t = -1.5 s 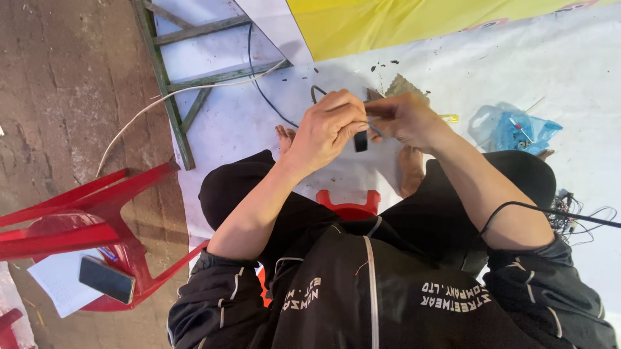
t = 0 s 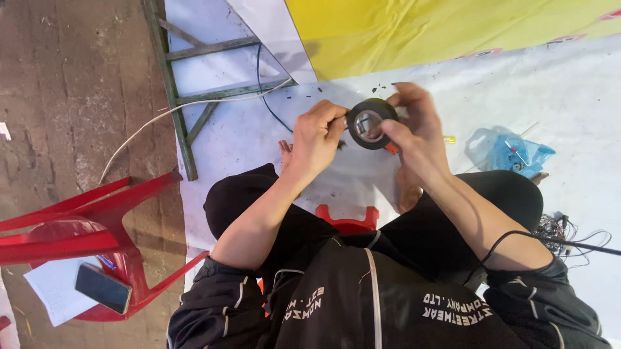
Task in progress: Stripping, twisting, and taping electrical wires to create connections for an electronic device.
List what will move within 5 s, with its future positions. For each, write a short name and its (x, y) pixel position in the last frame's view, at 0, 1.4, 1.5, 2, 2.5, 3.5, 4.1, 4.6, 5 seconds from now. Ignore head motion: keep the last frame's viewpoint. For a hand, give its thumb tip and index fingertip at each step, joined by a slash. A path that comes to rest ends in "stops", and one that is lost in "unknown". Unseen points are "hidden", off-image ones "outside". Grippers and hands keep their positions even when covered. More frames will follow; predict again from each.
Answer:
black electrical tape roll: (372, 123) (352, 143) (356, 139) (356, 148) (365, 129) (372, 105) (364, 109) (393, 114) (379, 128)
spliced power cord with plug: (346, 121) (369, 129) (364, 129) (362, 144) (352, 134) (374, 131) (363, 123) (367, 107) (373, 109)
left hand: (343, 118)/(350, 118) (354, 132)/(341, 139) (358, 136)/(345, 142) (360, 137)/(347, 143) (343, 139)/(352, 108) (358, 137)/(368, 132) (366, 140)/(374, 114) (360, 98)/(370, 100) (370, 108)/(371, 110)
right hand: (384, 118)/(398, 86) (375, 141)/(373, 126) (374, 132)/(371, 125) (371, 168)/(354, 146) (380, 133)/(370, 125) (375, 114)/(376, 67) (360, 141)/(373, 78) (396, 118)/(396, 95) (381, 124)/(380, 111)

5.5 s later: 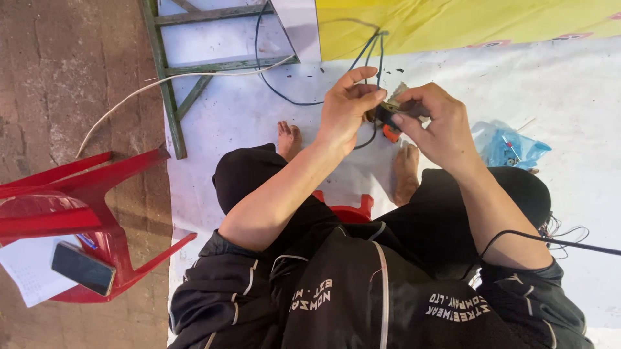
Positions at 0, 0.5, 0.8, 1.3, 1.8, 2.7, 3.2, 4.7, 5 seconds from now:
black electrical tape roll: (388, 116) (386, 111) (386, 115) (379, 106) (386, 105) (383, 112) (373, 112) (415, 88) (407, 86)
spliced power cord with plug: (376, 95) (374, 99) (374, 105) (379, 100) (392, 92) (389, 92) (381, 90) (391, 110) (382, 108)
left hand: (383, 94)/(375, 73) (371, 81)/(364, 55) (375, 85)/(368, 55) (379, 91)/(381, 60) (381, 109)/(391, 83) (372, 112)/(396, 84) (372, 102)/(374, 95) (388, 119)/(382, 113) (380, 120)/(380, 85)
right hand: (394, 116)/(401, 99) (391, 117)/(383, 108) (385, 119)/(377, 110) (383, 117)/(376, 106) (388, 106)/(389, 102) (387, 104)/(388, 102) (387, 101)/(388, 89) (424, 66)/(430, 61) (412, 90)/(404, 80)

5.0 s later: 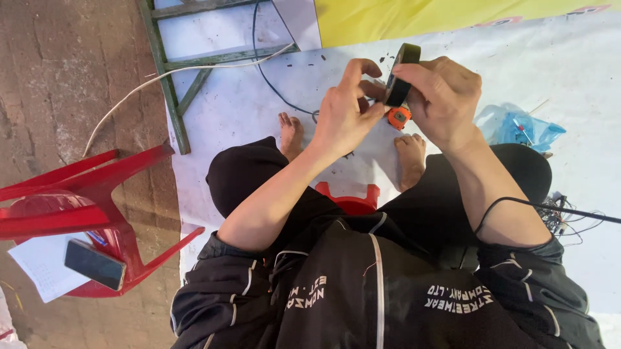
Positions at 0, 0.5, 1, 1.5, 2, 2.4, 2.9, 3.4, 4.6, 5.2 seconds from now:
black electrical tape roll: (402, 75) (396, 93) (386, 108) (373, 119) (364, 128) (375, 124) hidden hidden hidden hidden
spliced power cord with plug: (376, 99) (370, 95) (368, 85) (371, 95) (370, 97) (378, 93) (370, 96) (373, 95) (369, 98) (371, 92)
left hand: (375, 112)/(373, 75) (370, 91)/(380, 80) (357, 98)/(371, 84) (365, 105)/(369, 97) (363, 111)/(364, 106) (372, 93)/(368, 97) (367, 109)/(359, 108) (367, 103)/(361, 109) (366, 103)/(360, 103) (368, 98)/(372, 103)
right hand: (408, 79)/(398, 69) (410, 103)/(413, 54) (389, 130)/(391, 92) (376, 120)/(374, 105) (360, 133)/(369, 81) (368, 120)/(372, 76) (366, 125)/(362, 89) (367, 117)/(370, 108) (367, 105)/(370, 105) (375, 105)/(378, 97)

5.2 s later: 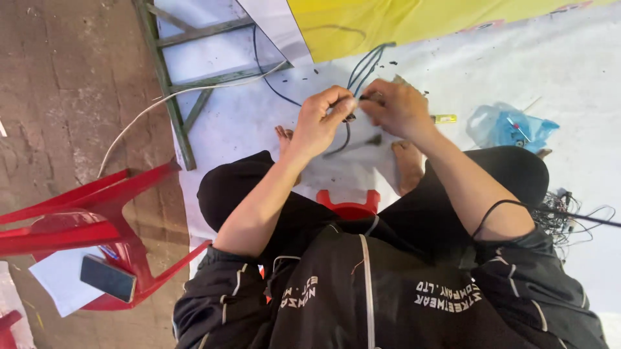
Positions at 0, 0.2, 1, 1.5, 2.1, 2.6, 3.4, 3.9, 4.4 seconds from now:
black electrical tape roll: hidden hidden (421, 43) (409, 52) (392, 65) (388, 67) (394, 64) stops
spliced power cord with plug: (354, 97) (348, 97) (365, 108) (364, 108) (365, 116) (365, 117) (358, 113) (353, 130) (365, 118)
left hand: (352, 103)/(356, 108) (346, 117)/(351, 98) (357, 132)/(371, 104) (352, 116)/(358, 107) (356, 114)/(356, 109) (357, 117)/(357, 117) (356, 117)/(348, 100) (346, 143)/(349, 137) (351, 109)/(354, 105)
right hand: (364, 109)/(367, 101) (381, 94)/(379, 70) (368, 111)/(376, 101) (366, 113)/(372, 105) (364, 123)/(373, 122) (363, 122)/(368, 122) (366, 120)/(368, 116) (360, 133)/(364, 123) (368, 125)/(371, 122)

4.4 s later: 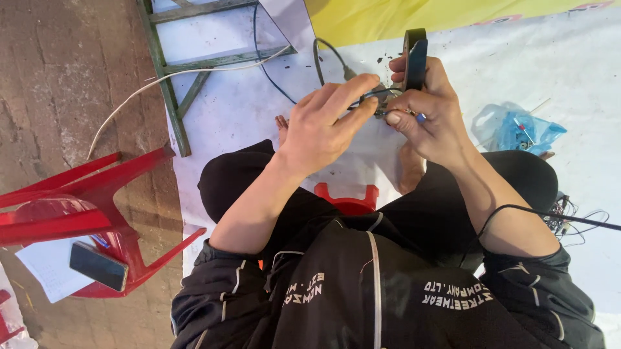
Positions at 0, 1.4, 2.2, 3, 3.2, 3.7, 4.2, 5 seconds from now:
black electrical tape roll: (415, 59) (420, 53) (423, 46) (415, 52) (414, 53) (420, 51) (420, 51) (434, 41)
spliced power cord with plug: (380, 111) (380, 94) (381, 88) (380, 91) (381, 94) (385, 94) (383, 98) (373, 100)
left hand: (367, 101)/(371, 97) (368, 104)/(372, 99) (372, 91)/(377, 72) (367, 81)/(366, 80) (369, 83)/(373, 87) (379, 93)/(374, 87) (382, 101)/(387, 72) (363, 102)/(358, 104)
right hand: (382, 118)/(385, 115) (377, 104)/(380, 95) (380, 100)/(383, 100) (378, 108)/(378, 107) (380, 108)/(380, 110) (381, 109)/(384, 109) (379, 108)/(382, 104) (385, 105)/(381, 91)

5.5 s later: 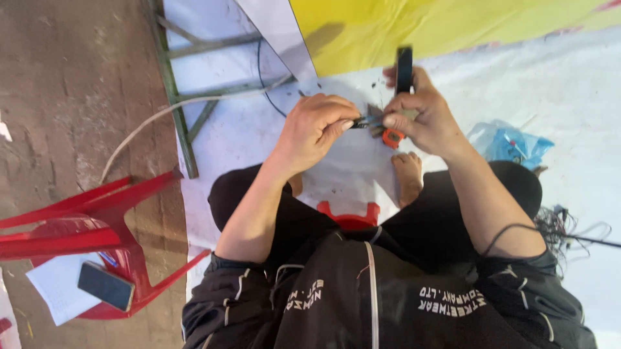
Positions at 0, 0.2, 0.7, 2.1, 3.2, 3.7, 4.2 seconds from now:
black electrical tape roll: (404, 70) (407, 73) (407, 82) hidden hidden hidden hidden
spliced power cord with plug: (363, 122) (366, 111) (364, 120) (386, 143) (408, 89) (410, 105) (402, 93)
left hand: (351, 124)/(356, 117) (332, 100)/(329, 104) (349, 102)/(359, 104) (403, 151)/(401, 96) (380, 170)/(391, 146) (394, 162)/(403, 121) (386, 121)/(394, 93)
right hand: (381, 123)/(383, 119) (382, 122)/(390, 116) (370, 136)/(383, 123) (438, 112)/(416, 113) (387, 86)/(377, 74) (401, 96)/(391, 85) (411, 74)/(400, 70)

